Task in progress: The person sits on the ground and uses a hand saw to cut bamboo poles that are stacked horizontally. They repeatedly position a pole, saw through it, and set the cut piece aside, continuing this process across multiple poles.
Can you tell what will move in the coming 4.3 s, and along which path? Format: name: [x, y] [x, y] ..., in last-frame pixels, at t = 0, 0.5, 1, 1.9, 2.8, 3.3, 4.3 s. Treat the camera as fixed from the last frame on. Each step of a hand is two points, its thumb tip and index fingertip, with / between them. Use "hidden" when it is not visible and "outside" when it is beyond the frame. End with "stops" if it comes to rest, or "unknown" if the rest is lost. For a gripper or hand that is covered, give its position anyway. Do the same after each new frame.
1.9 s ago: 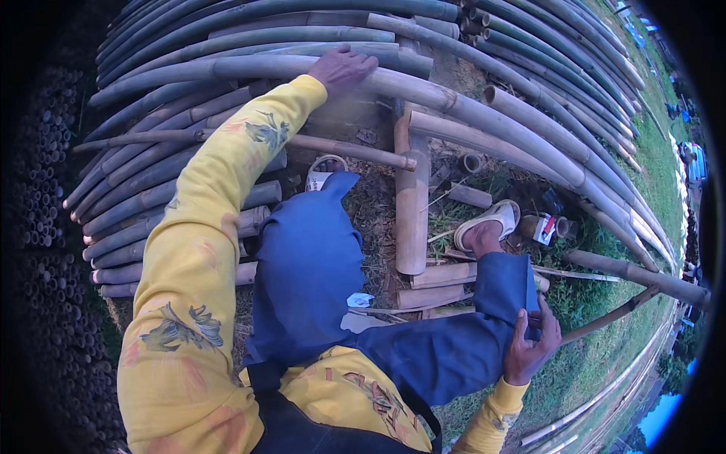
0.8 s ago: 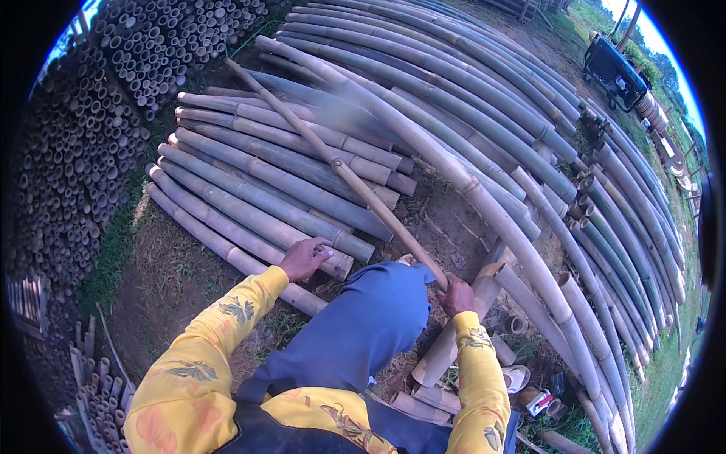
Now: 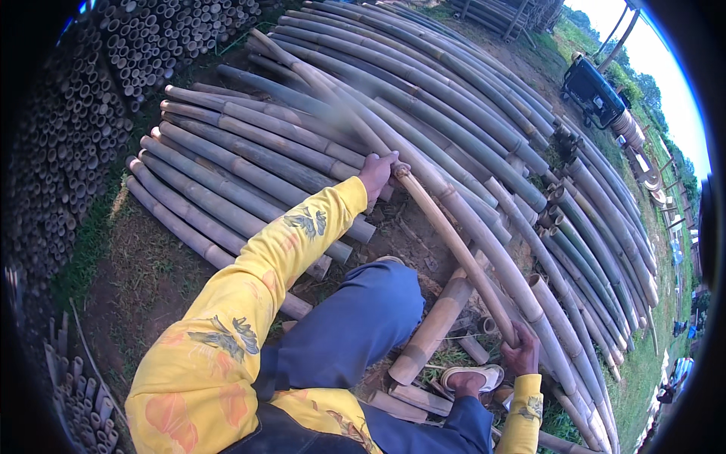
thick pale bamboo pole: [437, 182] [437, 182] [437, 182] [437, 182] [437, 182] [437, 182] [542, 278]
thin brown bamboo stick: [402, 171] [404, 154] [447, 178] [456, 187] [455, 191] [458, 199] [443, 180]
hand saw: hidden hidden hidden outside outside outside [494, 333]
left hand: [397, 152]/[405, 164] [389, 129]/[400, 140] [468, 229]/[480, 203] [468, 225]/[489, 211] [474, 252]/[489, 232] [488, 256]/[497, 247] [470, 245]/[482, 229]
right hand: [505, 345]/[511, 323] [513, 315]/[524, 294] [513, 286]/[521, 270] outside [325, 443]/[329, 445] outside [455, 370]/[463, 374]

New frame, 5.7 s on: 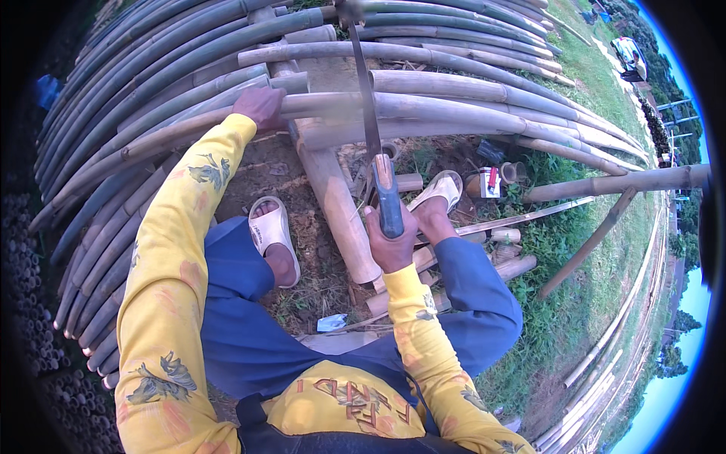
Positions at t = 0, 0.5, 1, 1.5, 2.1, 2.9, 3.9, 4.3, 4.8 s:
thick pale bamboo pole: [301, 113] [298, 115] [299, 115] [300, 115] [300, 113] [297, 107] [317, 103] [324, 107] [317, 104]
thin brown bamboo stick: [187, 127] [187, 129] [184, 129] [186, 129] [186, 126] [267, 166] stops
hand saw: [375, 150] [376, 151] [375, 169] [377, 175] [381, 224] [374, 133] [379, 197] [375, 147] [372, 166]
left hand: [283, 121]/[275, 104] [283, 123]/[276, 105] [280, 120]/[272, 99] [279, 116]/[273, 93] [283, 121]/[275, 102] [296, 152]/[299, 124] [299, 110]/[295, 96] [304, 118]/[300, 102] [299, 115]/[295, 98]
right hand: [367, 210]/[373, 208] [367, 215]/[372, 212] [367, 233]/[373, 224] [368, 243]/[373, 234] [375, 292]/[384, 271] [366, 194]/[375, 195] [376, 267]/[382, 257] [371, 208]/[377, 207] [366, 230]/[372, 226]

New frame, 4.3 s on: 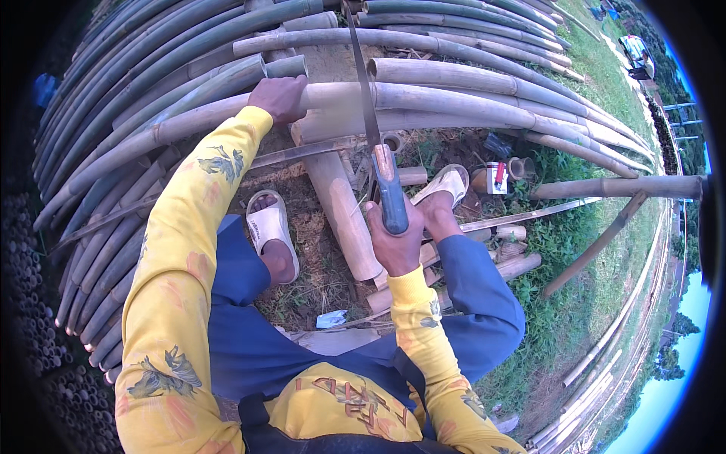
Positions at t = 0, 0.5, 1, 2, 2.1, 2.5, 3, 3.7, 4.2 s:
hand saw: [374, 138] [370, 159] [380, 215] [388, 246] [380, 180] [387, 222] [379, 167] [386, 240] [390, 247]
right hand: [369, 205]/[376, 204] [364, 229]/[371, 223] [374, 281]/[382, 267] [389, 308]/[395, 290] [384, 249]/[389, 245] [388, 288]/[393, 271] [384, 239]/[385, 231] [385, 316]/[392, 290] [392, 306]/[396, 304]

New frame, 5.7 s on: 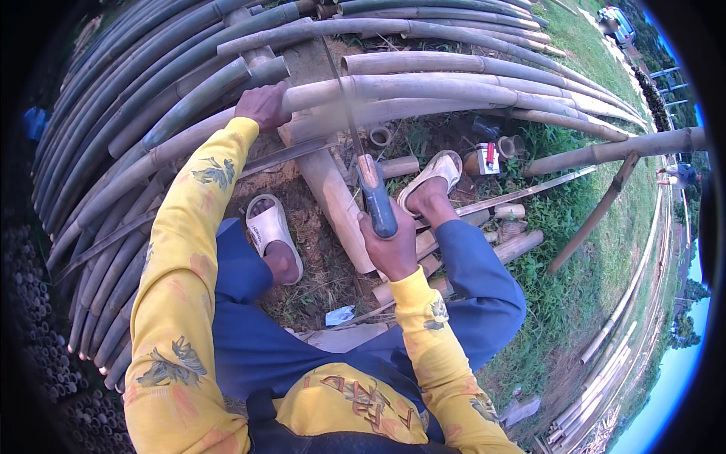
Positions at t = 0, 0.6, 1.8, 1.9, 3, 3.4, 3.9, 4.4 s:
thick pale bamboo pole: [297, 98] [297, 95] [295, 101] [294, 99] [259, 117] [243, 113] [299, 100] [240, 126]
hand saw: [358, 148] [378, 192] [454, 243] [452, 236] [401, 167] [395, 170] [381, 157] [410, 211]
left hand: [286, 110]/[280, 94] [284, 108]/[278, 93] [302, 108]/[285, 98] [303, 105]/[285, 97] [306, 119]/[303, 87] [290, 101]/[291, 85] [294, 119]/[293, 102] [294, 110]/[294, 89]
right hand: [365, 220]/[373, 216] [388, 264]/[393, 253] [451, 359]/[461, 352] [453, 355]/[462, 347] [411, 260]/[418, 253] [400, 259]/[407, 251] [389, 234]/[395, 234] [418, 309]/[425, 299]

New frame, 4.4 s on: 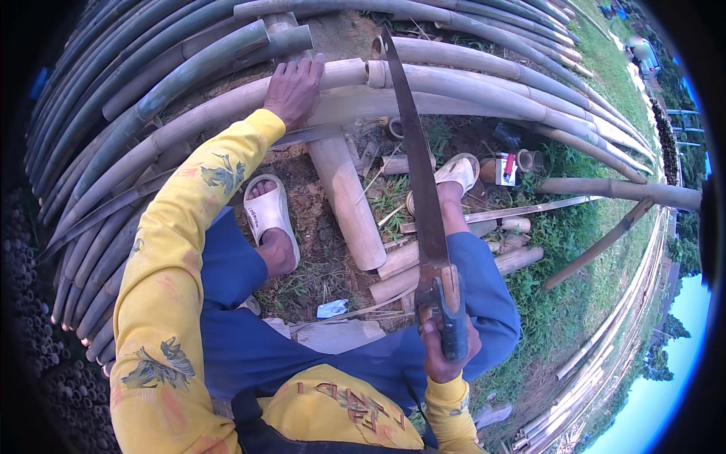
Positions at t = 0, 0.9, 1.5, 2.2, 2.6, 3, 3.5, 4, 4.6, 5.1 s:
thick pale bamboo pole: [250, 99] [234, 101] [245, 99] [186, 138] [186, 138] [236, 97] [239, 88] stops
hand saw: [430, 221] [434, 259] [441, 245] [413, 240] [439, 239] [448, 247] [438, 263] [434, 254] [428, 277] [433, 270]
left hand: [312, 87]/[316, 63] [306, 97]/[301, 63] [323, 95]/[325, 69] [415, 240]/[413, 237] [418, 243]/[418, 253] [285, 91]/[288, 58] [286, 84]/[286, 64] stops
right hand: [423, 325]/[432, 316] [430, 346]/[440, 342] [431, 342]/[442, 337] [419, 327]/[449, 318] [478, 307]/[484, 289] [483, 336]/[479, 338] [462, 363]/[461, 374] [458, 357]/[461, 364] [438, 391]/[446, 393] [445, 384]/[450, 388]

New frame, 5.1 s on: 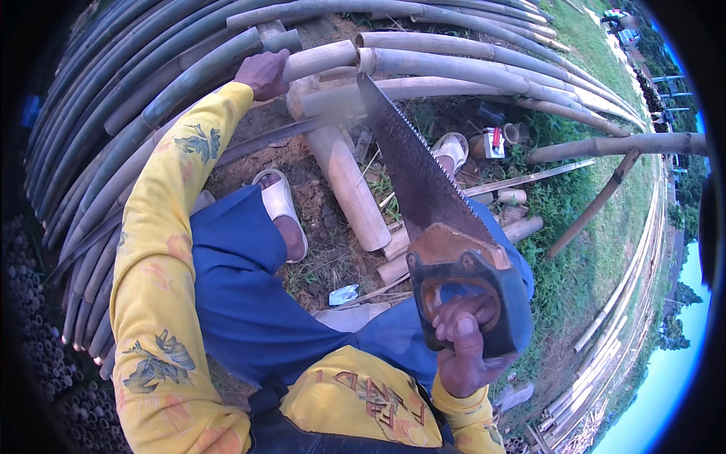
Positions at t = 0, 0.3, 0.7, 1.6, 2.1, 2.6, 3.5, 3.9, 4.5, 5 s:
thick pale bamboo pole: [244, 83] [244, 82] [241, 82] [239, 81] [230, 88] [232, 84] stops
hand saw: [431, 204] [428, 205] [430, 203] [425, 186] [507, 231] [495, 248] [425, 184] [455, 179] [449, 218] [437, 198]
right hand: [462, 316]/[468, 322] [458, 312]/[462, 326] [464, 311]/[467, 324] [458, 280]/[485, 237] [580, 370]/[590, 329] [545, 378]/[554, 357] [459, 277]/[462, 278] [507, 280]/[520, 262] [496, 319]/[507, 295] [473, 296]/[480, 295]

